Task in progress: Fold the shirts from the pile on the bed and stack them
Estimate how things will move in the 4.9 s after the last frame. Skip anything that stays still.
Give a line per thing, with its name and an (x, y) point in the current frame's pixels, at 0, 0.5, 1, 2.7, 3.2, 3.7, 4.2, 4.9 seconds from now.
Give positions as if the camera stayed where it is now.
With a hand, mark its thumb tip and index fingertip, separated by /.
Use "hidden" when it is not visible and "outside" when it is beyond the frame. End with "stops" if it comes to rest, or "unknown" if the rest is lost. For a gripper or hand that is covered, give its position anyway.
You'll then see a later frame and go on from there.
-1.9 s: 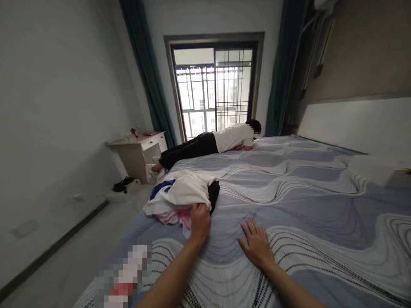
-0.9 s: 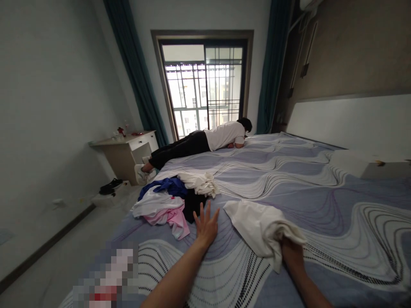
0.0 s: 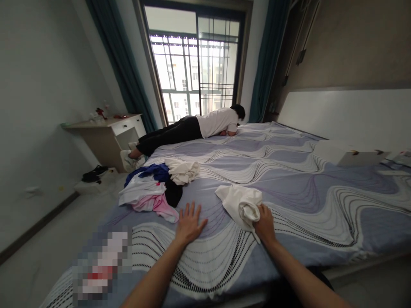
white T-shirt with small chest logo: (241, 205) (215, 229) (224, 254) (249, 245) (228, 250) (235, 253) (234, 239) (220, 246)
left hand: (205, 220)/(200, 206) (190, 230)/(190, 227) (186, 247)/(186, 249) (191, 258)/(185, 238) (193, 267)/(195, 248) (187, 278)/(188, 272) (162, 271)/(165, 272) (204, 224)/(193, 203)
right hand: (254, 216)/(252, 211) (227, 233)/(226, 218) (267, 225)/(259, 223) (268, 194)/(258, 192) (234, 233)/(231, 231) (244, 229)/(254, 216) (257, 204)/(252, 188) (244, 222)/(235, 216)

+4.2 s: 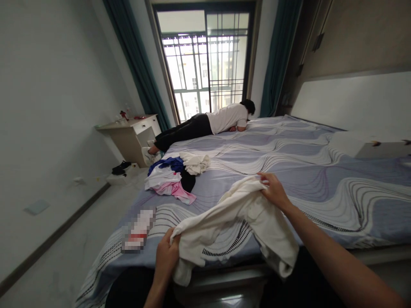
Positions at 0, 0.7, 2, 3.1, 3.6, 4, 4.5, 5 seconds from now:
white T-shirt with small chest logo: (239, 214) (227, 219) (236, 218) (234, 216) (244, 212) (232, 217) (230, 212) (231, 214)
left hand: (182, 231)/(184, 234) (214, 203)/(205, 187) (236, 241)/(234, 248) (197, 189)/(193, 195) (213, 205)/(215, 200) (193, 195)/(196, 193) (207, 177)/(208, 172) (203, 177)/(198, 180)
right hand: (261, 187)/(257, 174) (248, 200)/(240, 195) (237, 195)/(238, 203) (257, 185)/(255, 180) (218, 204)/(218, 198) (242, 186)/(243, 181) (251, 190)/(256, 182) (252, 188)/(256, 182)

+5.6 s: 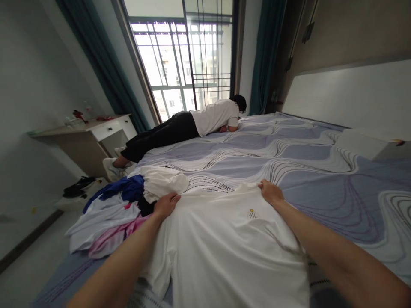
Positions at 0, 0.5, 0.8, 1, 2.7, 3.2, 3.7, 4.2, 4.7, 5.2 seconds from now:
white T-shirt with small chest logo: (228, 248) (229, 243) (227, 251) (229, 265) outside outside outside (233, 307) (227, 288) (227, 286)
left hand: (179, 196)/(178, 198) (187, 192)/(185, 188) (214, 255)/(213, 233) outside/(164, 305) unknown
right hand: (260, 184)/(260, 185) (254, 179)/(253, 176) (250, 218)/(245, 206) (290, 264)/(289, 250) outside unknown

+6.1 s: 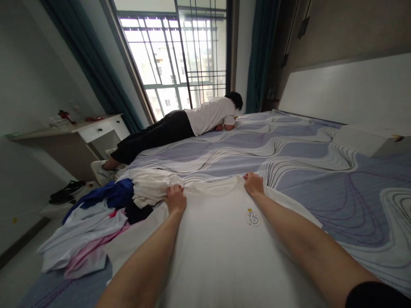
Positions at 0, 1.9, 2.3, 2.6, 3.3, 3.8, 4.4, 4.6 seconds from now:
white T-shirt with small chest logo: (222, 252) (250, 301) (249, 301) outside (244, 298) (237, 294) (238, 292) (243, 296)
left hand: (182, 188)/(181, 188) (216, 278)/(210, 248) (216, 278)/(209, 248) unknown

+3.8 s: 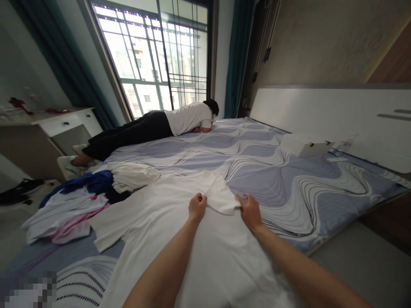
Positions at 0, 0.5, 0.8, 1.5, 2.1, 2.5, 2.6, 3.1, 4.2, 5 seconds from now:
white T-shirt with small chest logo: (193, 244) (193, 242) (196, 243) (186, 237) (196, 250) (185, 256) (188, 253) (189, 254) (192, 261) (182, 250)
left hand: (204, 196)/(205, 198) (204, 199)/(207, 197) (202, 199)/(205, 197) (197, 206)/(192, 196) (158, 223)/(152, 213) unknown
right hand: (243, 204)/(237, 194) (234, 209)/(225, 201) (235, 221)/(224, 216) (209, 179)/(213, 172) (221, 211)/(222, 198) (224, 213)/(224, 201) (224, 214)/(224, 201) (224, 213)/(224, 201) (224, 213)/(224, 201) (157, 196)/(163, 192)

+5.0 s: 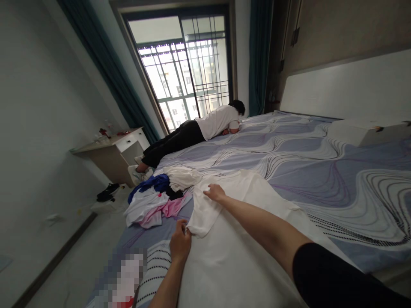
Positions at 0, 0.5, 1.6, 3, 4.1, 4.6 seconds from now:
white T-shirt with small chest logo: (234, 241) (231, 239) (243, 249) (246, 259) (241, 232) (243, 231)
left hand: (187, 228)/(187, 223) (185, 230)/(190, 227) (197, 236)/(203, 227) (188, 228)/(195, 223) (211, 195)/(205, 188) (211, 195)/(205, 188)
right hand: (205, 192)/(209, 189) (198, 190)/(200, 190) (230, 237)/(230, 218) (247, 251)/(245, 228) (255, 174)/(254, 173) (256, 201)/(250, 191)

